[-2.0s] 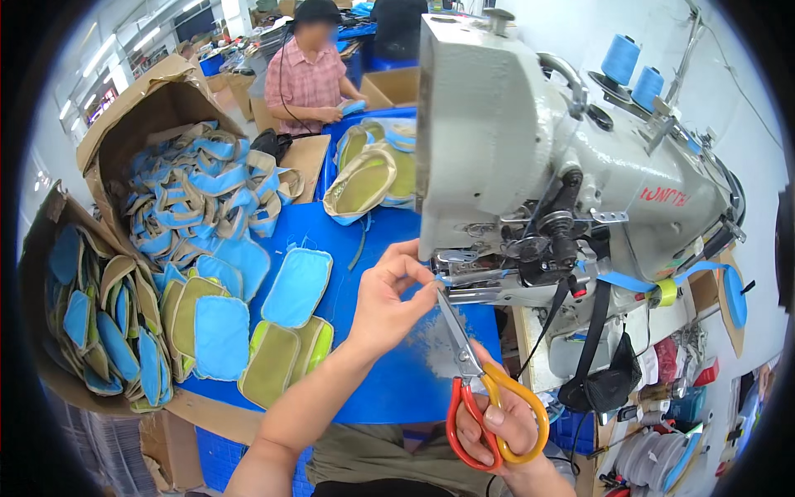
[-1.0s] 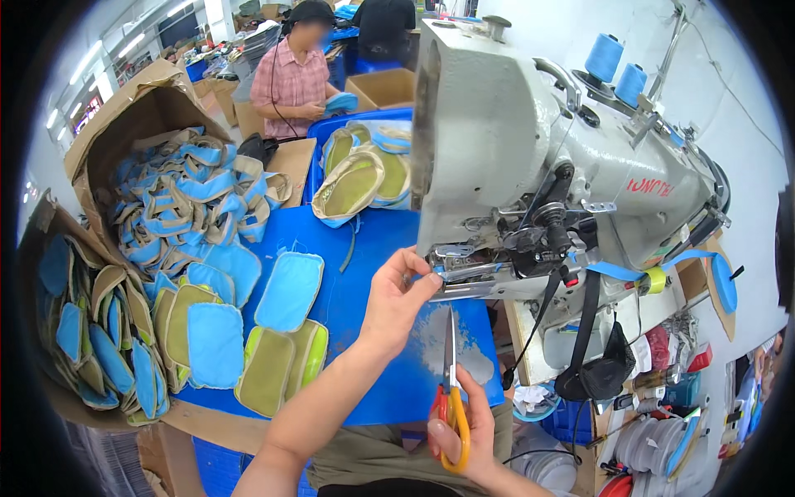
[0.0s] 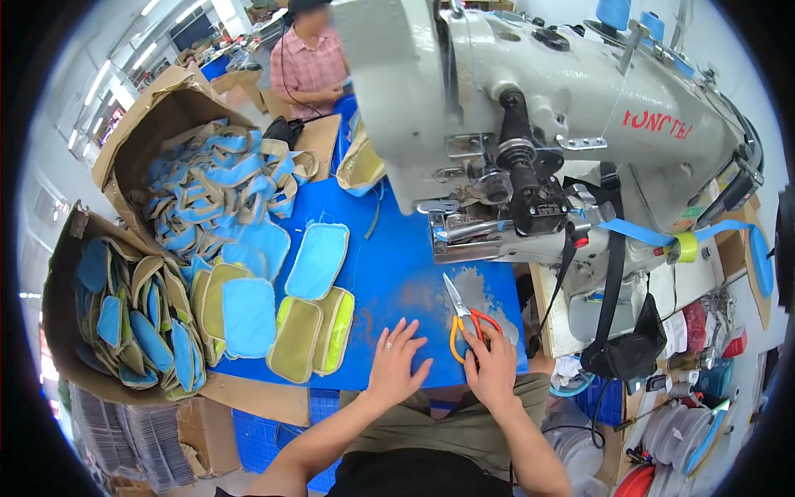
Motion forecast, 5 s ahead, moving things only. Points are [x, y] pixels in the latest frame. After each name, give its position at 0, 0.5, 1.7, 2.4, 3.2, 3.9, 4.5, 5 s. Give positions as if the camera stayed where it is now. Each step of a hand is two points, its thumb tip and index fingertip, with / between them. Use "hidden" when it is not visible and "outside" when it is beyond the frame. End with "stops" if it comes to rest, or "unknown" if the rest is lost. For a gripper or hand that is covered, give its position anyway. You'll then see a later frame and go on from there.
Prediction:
scissors with red and yellow handles: [465, 314] [460, 315] [450, 334] stops
green mesh panel with blue back: [318, 261] [318, 261] [319, 255] [325, 248] [391, 316] [411, 272] [422, 262] [427, 266]
left hand: [429, 362]/[424, 341] [435, 356]/[429, 336] [310, 265]/[307, 256] [306, 267]/[310, 257] [395, 280]/[397, 266] [428, 183]/[441, 173] [440, 195]/[451, 180] [446, 193]/[453, 176]
right hand: [472, 355]/[470, 333] [478, 350]/[474, 324] outside [611, 227]/[621, 231] [413, 337]/[420, 325] [448, 255]/[437, 253] [449, 259]/[443, 255] [460, 270]/[452, 264]

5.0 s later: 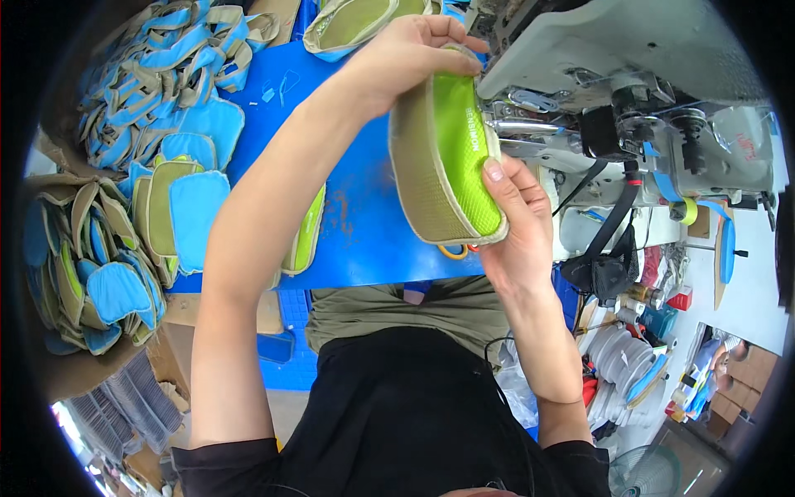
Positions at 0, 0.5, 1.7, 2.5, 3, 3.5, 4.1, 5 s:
green mesh panel with blue back: [447, 155] [447, 158] [439, 161] [436, 159] [428, 159] [423, 175] [429, 170] [426, 147]
left hand: [480, 72]/[485, 54] [464, 68]/[471, 50] [395, 191]/[379, 156] [388, 189]/[370, 155] [383, 192]/[381, 163] [397, 196]/[375, 162] [395, 192]/[378, 162] [412, 176]/[401, 143]
right hand: [497, 170]/[483, 159] [478, 189]/[464, 181] [487, 175]/[474, 168] [483, 205]/[479, 190] unknown

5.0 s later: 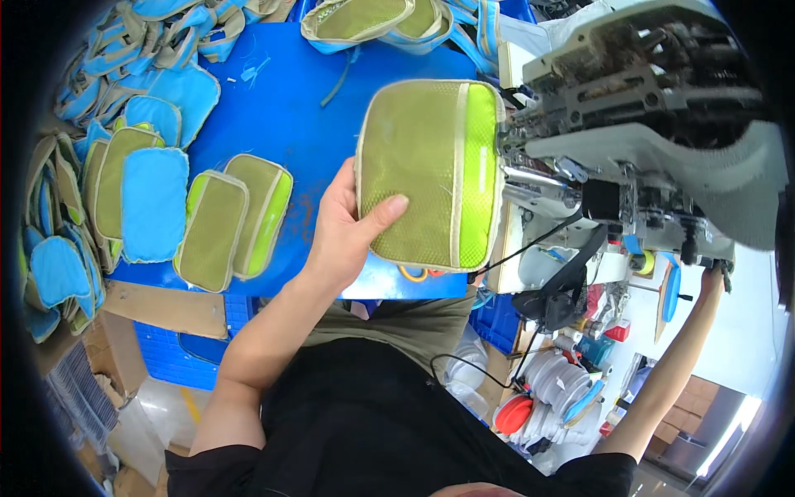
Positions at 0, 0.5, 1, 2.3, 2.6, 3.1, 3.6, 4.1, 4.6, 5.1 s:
scissors with red and yellow handles: [420, 271] [420, 271] [420, 271] [549, 271] [544, 272] [519, 276] [475, 252] [477, 262] [429, 258] [428, 253]
green mesh panel with blue back: [430, 174] [434, 178] [331, 187] [341, 184] stops
left hand: [404, 199]/[394, 160] [402, 195]/[397, 161] [316, 206]/[300, 177] [490, 169]/[475, 146] [477, 162]/[473, 154] [468, 158]/[463, 152] [481, 155]/[477, 142] [487, 155]/[477, 140] [240, 175]/[236, 163] [152, 148]/[145, 141]
right hand: [729, 242]/[724, 232] [729, 246]/[725, 235] [608, 284]/[618, 275] [568, 295]/[531, 242] [560, 303]/[527, 247] [539, 311]/[503, 243] [461, 294]/[479, 223] [468, 307]/[478, 237] [429, 289]/[439, 260] outside

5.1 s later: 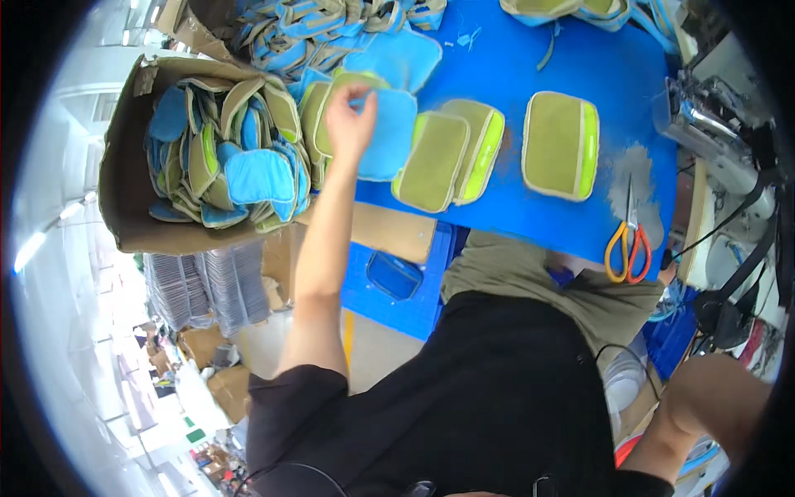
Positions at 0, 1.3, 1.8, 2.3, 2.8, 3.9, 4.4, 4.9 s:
half-sewn green and blue pouch: hidden outside outside outside outside [524, 35] outside outside
bunch of blue and khaki fabric loops: hidden [389, 8] [406, 9] outside outside outside outside [412, 17]
left hand: [374, 96]/[366, 90] [355, 6]/[335, 0] [373, 25]/[372, 11] outside [489, 9]/outside [516, 83]/[519, 61] outside [472, 5]/outside
right hand: outside/[714, 423] [607, 269]/[621, 236] [610, 269]/[621, 246] [609, 261]/[618, 246] [610, 259]/[617, 248] [611, 252]/[616, 241] [611, 261]/[614, 251] [615, 259]/[616, 255]

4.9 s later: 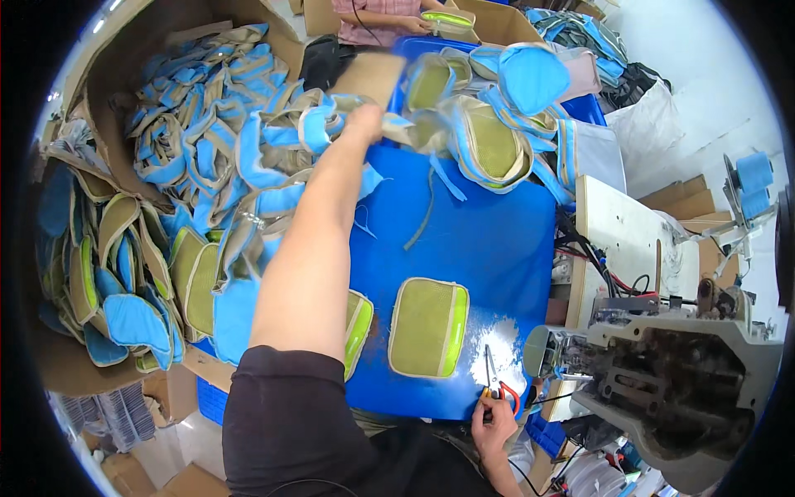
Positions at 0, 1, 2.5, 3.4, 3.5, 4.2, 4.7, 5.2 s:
bunch of blue and khaki fabric loops: [308, 139] [277, 199] [281, 234] [281, 276] [281, 276] [307, 241] [291, 242] [291, 242]
blue and khaki fabric loop: hidden hidden hidden [371, 365] [367, 378] [479, 438] [445, 413] [464, 420]
left hand: [374, 131]/[375, 118] [222, 207]/[216, 199] [208, 172]/[242, 185] [363, 350]/[363, 330] [394, 375]/[394, 358] [241, 215]/[237, 204] [444, 403]/[467, 383] [420, 374]/[452, 319]
right hand: [485, 404]/[485, 401] [486, 402]/[488, 395] [481, 406]/[485, 398] [417, 442]/[437, 396] [400, 411]/[415, 377] [472, 478]/[479, 426] [436, 455]/[431, 420] [428, 487]/[437, 487]

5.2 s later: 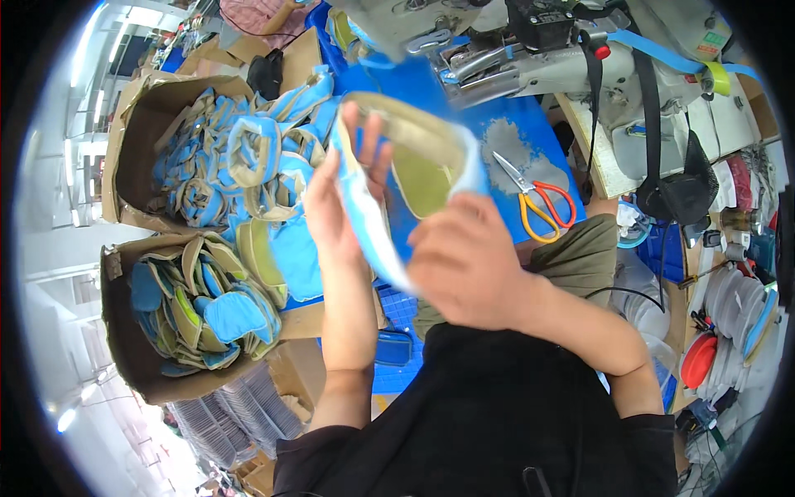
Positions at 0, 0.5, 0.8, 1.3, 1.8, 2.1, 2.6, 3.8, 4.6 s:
blue and khaki fabric loop: [404, 180] [425, 217] [405, 200] [417, 197] [412, 211] [429, 199] [424, 200] stops
left hand: [331, 156]/[343, 112] [330, 148]/[380, 120] [303, 138]/[329, 109] [323, 162]/[372, 125] [324, 146]/[363, 108] [401, 173]/[403, 127] [418, 188]/[383, 122] [443, 210]/[373, 136] [440, 207]/[360, 142]
right hand: [423, 286]/[423, 276] [464, 319]/[490, 296] [477, 290]/[490, 280] [480, 262]/[486, 253] [449, 270]/[461, 267] [457, 236]/[458, 207] [454, 239]/[451, 222] [464, 224]/[472, 212] [464, 221]/[477, 216]

